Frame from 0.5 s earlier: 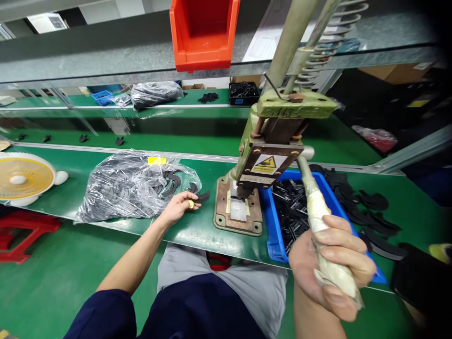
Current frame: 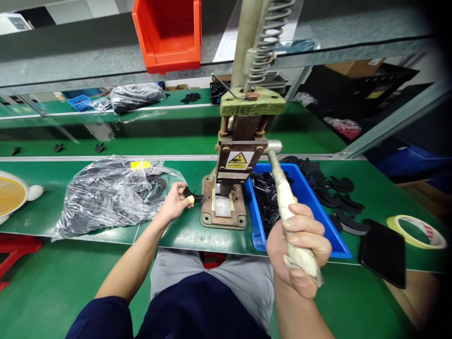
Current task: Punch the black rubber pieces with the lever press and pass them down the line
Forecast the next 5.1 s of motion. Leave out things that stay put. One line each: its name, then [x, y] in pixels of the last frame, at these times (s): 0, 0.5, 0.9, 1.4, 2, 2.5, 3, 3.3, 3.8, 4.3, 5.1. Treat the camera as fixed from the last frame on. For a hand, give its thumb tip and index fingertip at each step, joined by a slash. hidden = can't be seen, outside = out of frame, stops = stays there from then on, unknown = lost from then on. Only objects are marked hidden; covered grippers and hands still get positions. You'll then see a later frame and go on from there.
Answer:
curved black rubber piece: [192, 195] [213, 199] [213, 199] [212, 199] [211, 196] [211, 194] [211, 194] [211, 194] [211, 194] [211, 194] [215, 199]
curved black rubber piece: hidden hidden hidden hidden hidden [178, 191] [184, 191] [178, 185] [193, 193] [208, 197] [215, 199]
left hand: [196, 199]/[188, 189] [220, 196]/[211, 192] [219, 196]/[213, 192] [215, 194]/[212, 190] [211, 186]/[208, 183] [168, 195]/[172, 190] [180, 195]/[181, 194] [182, 190]/[182, 188] [194, 181]/[202, 193] [212, 196]/[205, 194] [216, 195]/[212, 191]
right hand: [293, 267]/[289, 244] [293, 267]/[290, 243] [293, 265]/[291, 243] [295, 265]/[293, 247] [292, 265]/[290, 245] [294, 265]/[290, 252] [287, 262]/[289, 246] [284, 260]/[290, 245] [282, 260]/[291, 245] [286, 262]/[292, 245] [285, 262]/[295, 246]

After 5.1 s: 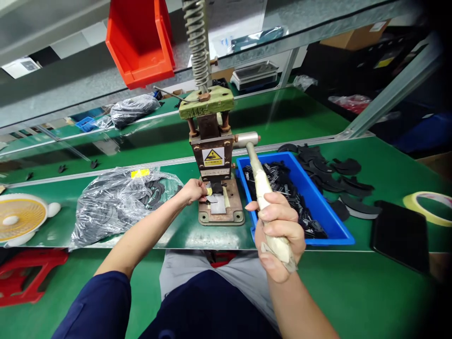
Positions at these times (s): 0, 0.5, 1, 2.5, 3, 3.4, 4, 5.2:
tape-wrapped press lever: [264, 193] [268, 196] [265, 195] [346, 118] stops
curved black rubber piece: [211, 198] [212, 199] hidden [202, 213] [206, 222] [207, 222] [201, 226] hidden
curved black rubber piece: [210, 198] [211, 199] hidden [203, 213] [207, 225] [209, 222] [204, 226] hidden
right hand: [260, 251]/[265, 234] [262, 253]/[267, 238] [260, 252]/[264, 241] [202, 223]/[205, 232] [205, 231]/[203, 236] [206, 234]/[208, 242] [201, 232]/[203, 242] unknown

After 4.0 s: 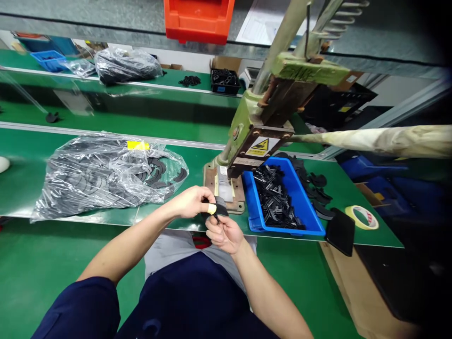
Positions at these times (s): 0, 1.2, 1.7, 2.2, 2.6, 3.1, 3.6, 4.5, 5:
curved black rubber piece: [218, 209] hidden hidden [108, 119] stops
small black plastic clip: hidden hidden hidden hidden hidden [282, 193] [257, 220] [234, 227] [225, 180]

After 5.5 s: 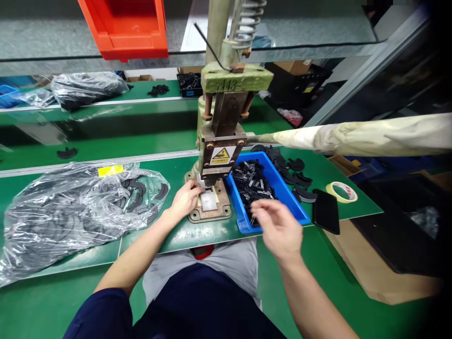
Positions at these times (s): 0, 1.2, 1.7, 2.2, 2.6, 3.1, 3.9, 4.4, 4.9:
tape-wrapped press lever: [350, 137] [297, 193] [319, 198] [305, 197] [269, 195] [267, 194] [270, 192] [273, 190] [277, 192]
curved black rubber piece: hidden hidden hidden [140, 190] [132, 201] [157, 200] [191, 196] [200, 192] [202, 192]
right hand: [257, 211]/[257, 201] [294, 245]/[280, 241] [292, 247]/[290, 245] [298, 248]/[283, 246] [284, 243]/[276, 244] [284, 243]/[277, 243] [282, 240]/[277, 241] [286, 241]/[276, 240] [280, 241]/[277, 242]

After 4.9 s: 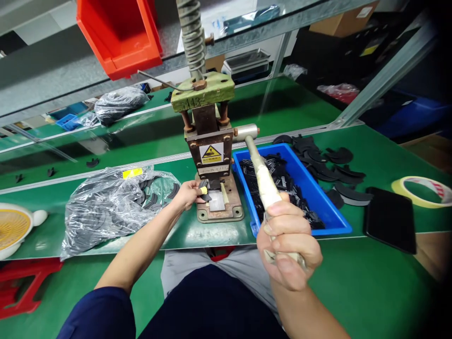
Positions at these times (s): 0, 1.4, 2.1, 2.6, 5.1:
curved black rubber piece: [204, 192] [194, 196] [194, 196] [194, 196] hidden
left hand: [211, 190]/[204, 188] [155, 193]/[156, 189] [171, 193]/[174, 188] [166, 192]/[167, 187] unknown
right hand: [275, 250]/[272, 251] [279, 252]/[281, 255] [273, 252]/[272, 254] [271, 250]/[274, 254] unknown

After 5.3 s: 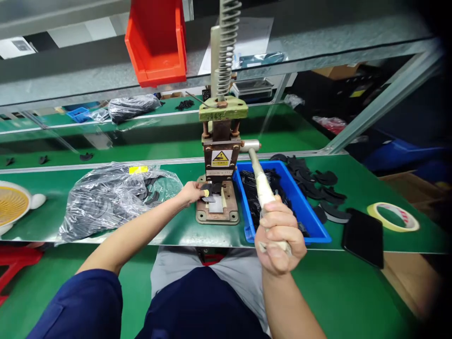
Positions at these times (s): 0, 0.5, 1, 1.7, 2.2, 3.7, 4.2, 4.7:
tape-wrapped press lever: [266, 193] [311, 145] stops
small black plastic clip: [215, 191] [207, 199] hidden hidden hidden hidden hidden hidden
curved black rubber piece: [208, 194] [201, 200] [202, 230] [198, 253] [207, 231] [115, 155] stops
curved black rubber piece: [207, 195] [206, 199] [214, 228] [215, 250] [219, 231] [115, 155] stops
left hand: [209, 194]/[205, 192] [204, 201]/[199, 197] [199, 229]/[207, 230] [188, 252]/[196, 262] [195, 237]/[199, 231] unknown
right hand: [270, 243]/[267, 239] [237, 192]/[239, 182] [202, 231]/[202, 234] [201, 247]/[205, 260] [201, 239]/[199, 247] unknown

